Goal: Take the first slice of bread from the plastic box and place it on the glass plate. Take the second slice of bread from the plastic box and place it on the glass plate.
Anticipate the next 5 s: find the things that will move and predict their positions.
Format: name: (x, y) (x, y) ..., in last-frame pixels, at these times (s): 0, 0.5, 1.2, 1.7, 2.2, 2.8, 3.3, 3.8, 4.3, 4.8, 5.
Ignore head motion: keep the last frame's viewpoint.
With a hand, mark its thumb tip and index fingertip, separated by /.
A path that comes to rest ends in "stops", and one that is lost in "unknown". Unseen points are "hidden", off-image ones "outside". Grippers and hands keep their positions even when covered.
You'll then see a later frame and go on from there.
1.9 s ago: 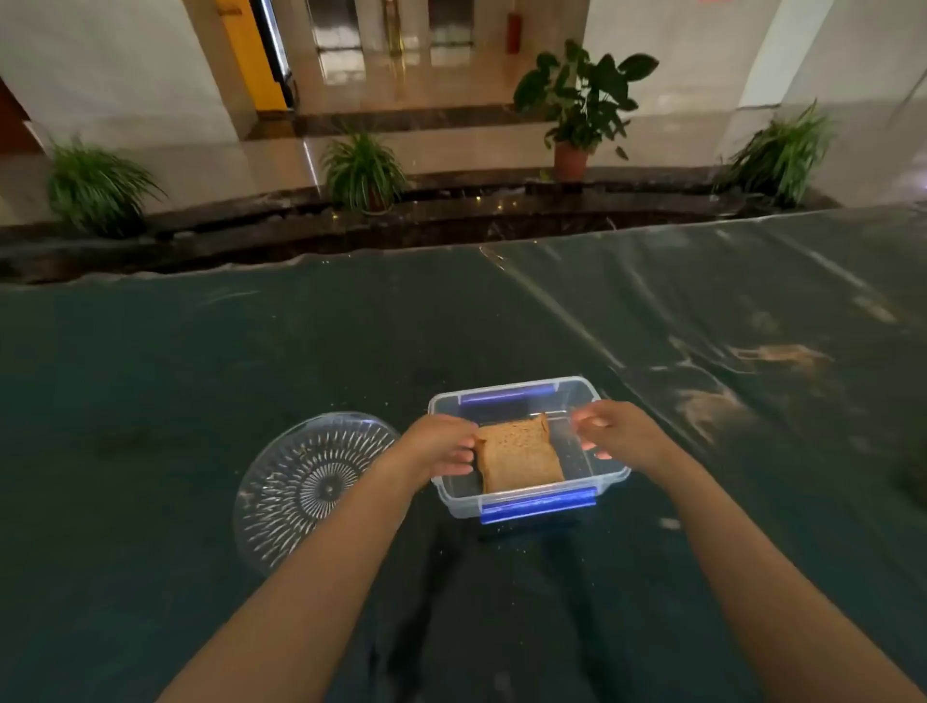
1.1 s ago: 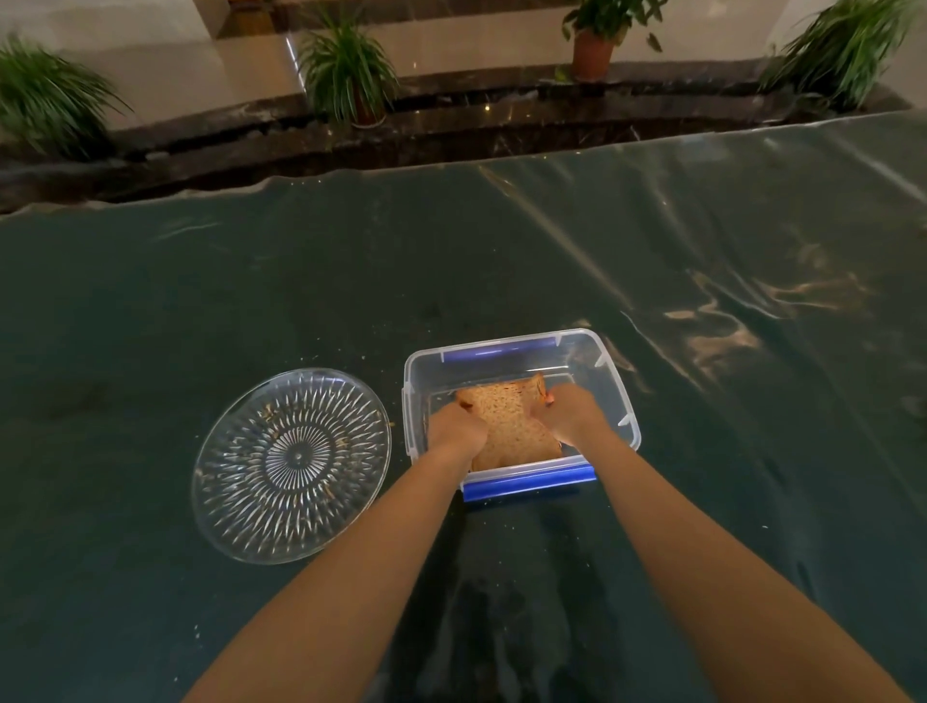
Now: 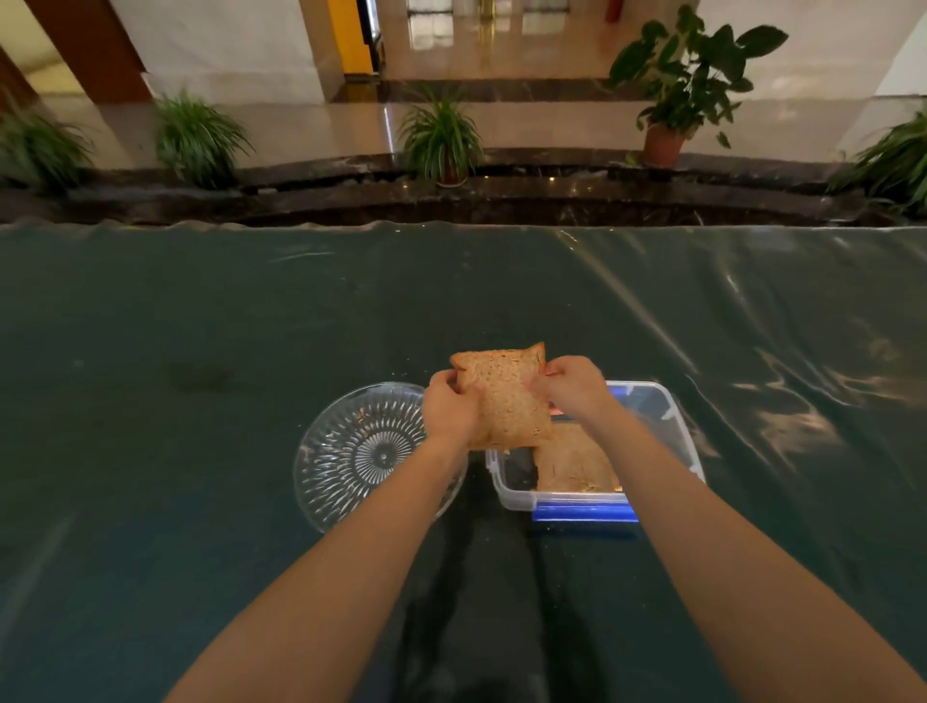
brown bread slices: (503, 396) (382, 424) (382, 425) (385, 430) (385, 430) (385, 430) (385, 430) (385, 430) (385, 430) hidden hidden
brown bread slices with torn edge: (577, 459) (577, 459) (577, 459) (577, 459) (577, 459) (577, 459) (568, 459) (579, 408) (424, 402) (384, 430) (384, 431)
left hand: (474, 383)/(455, 372) (352, 411)/(351, 401) (346, 432)/(354, 418) (346, 416)/(351, 400) (452, 387)/(443, 406) (547, 453)/(558, 455) (552, 448)/(554, 445) (553, 396)/(540, 385) (393, 393)/(387, 377) (347, 423)/(351, 402) (347, 426)/(348, 411)
right hand: (525, 378)/(532, 388) (403, 409)/(410, 420) (409, 411)/(427, 419) (405, 407)/(439, 381) (512, 403)/(516, 383) (610, 452)/(609, 456) (588, 450)/(597, 450) (598, 400)/(607, 402) (441, 393)/(465, 391) (402, 421)/(413, 429) (401, 419)/(422, 424)

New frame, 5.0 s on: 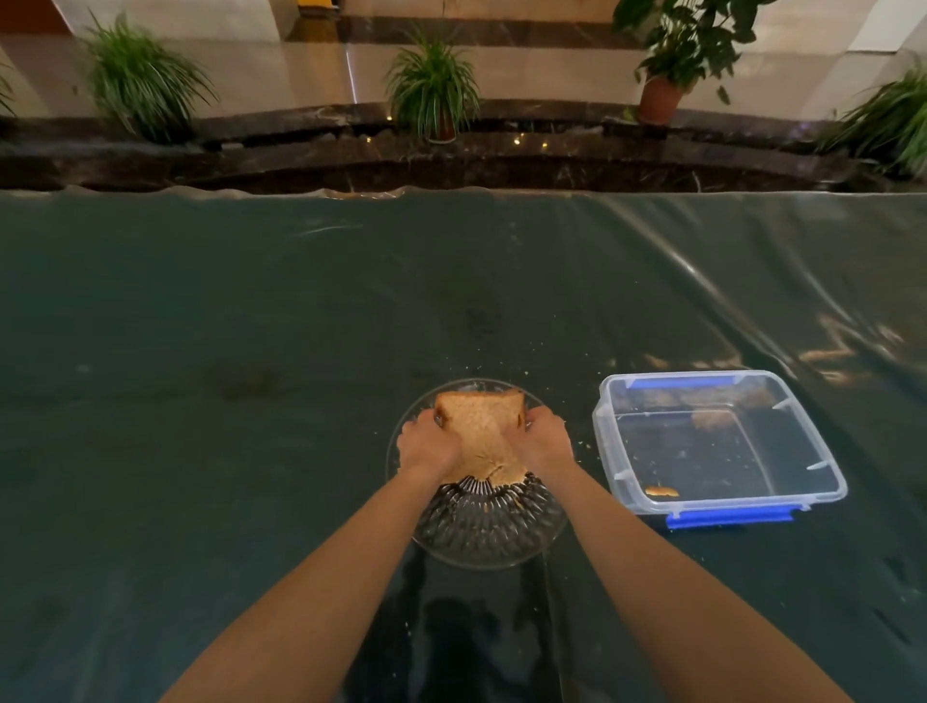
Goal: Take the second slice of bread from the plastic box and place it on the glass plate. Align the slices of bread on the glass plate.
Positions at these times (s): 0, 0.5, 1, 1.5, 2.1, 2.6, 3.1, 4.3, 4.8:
brown bread slices: hidden hidden hidden (481, 421) (484, 420) (478, 400) stops
brown bread slices with torn edge: (481, 436) (483, 438) (482, 437) (482, 428) (485, 428) (483, 445) (483, 446) (485, 473) (483, 488)
left hand: (446, 436)/(435, 415) (450, 431)/(426, 411) (461, 441)/(455, 431) (462, 433)/(440, 404) (467, 430)/(438, 405) (471, 448)/(443, 429) (458, 454)/(438, 431) (455, 480)/(434, 441) (458, 501)/(446, 465)
right hand: (504, 424)/(519, 426) (502, 435)/(536, 404) (492, 434)/(510, 427) (499, 424)/(508, 408) (501, 421)/(513, 420) (499, 438)/(515, 429) (503, 438)/(523, 416) (513, 463)/(520, 448) (516, 474)/(530, 454)

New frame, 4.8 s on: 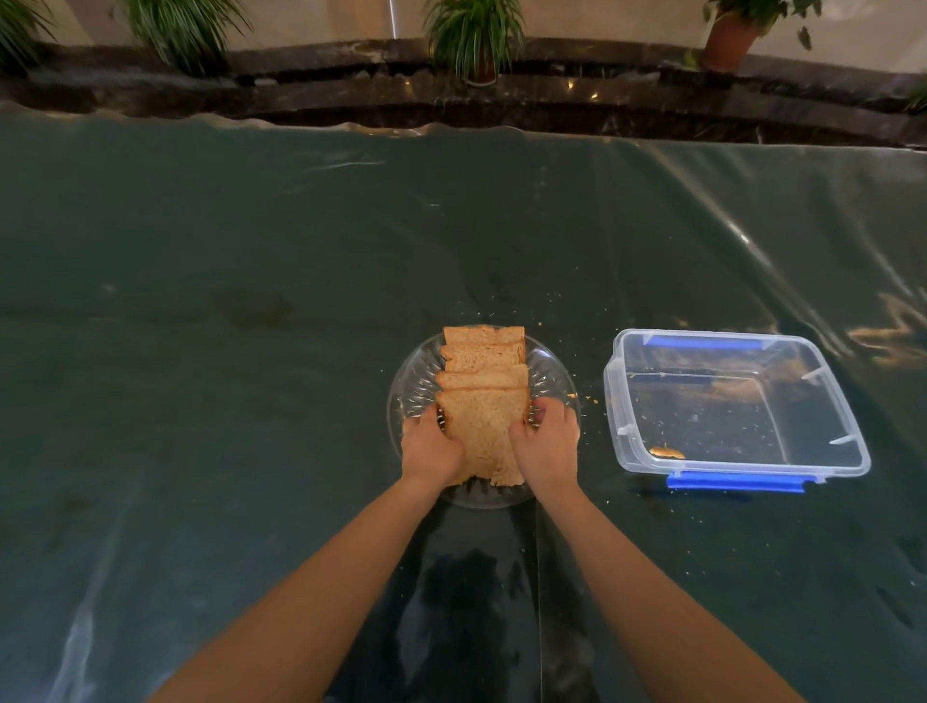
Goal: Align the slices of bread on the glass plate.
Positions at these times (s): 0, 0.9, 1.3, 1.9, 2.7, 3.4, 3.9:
brown bread slices with torn edge: (482, 431) (484, 439) (486, 441) (485, 439) (487, 445) stops
left hand: (455, 439)/(448, 405) (454, 433)/(453, 407) (459, 430)/(463, 417) (459, 417)/(451, 390) (462, 423)/(452, 408) (454, 443)/(446, 418) (455, 444)/(450, 420)
right hand: (516, 420)/(533, 402) (521, 410)/(529, 408) (520, 410)/(529, 400) (505, 405)/(518, 392) (513, 415)/(525, 409) (522, 447)/(528, 435) (521, 443)/(531, 432)

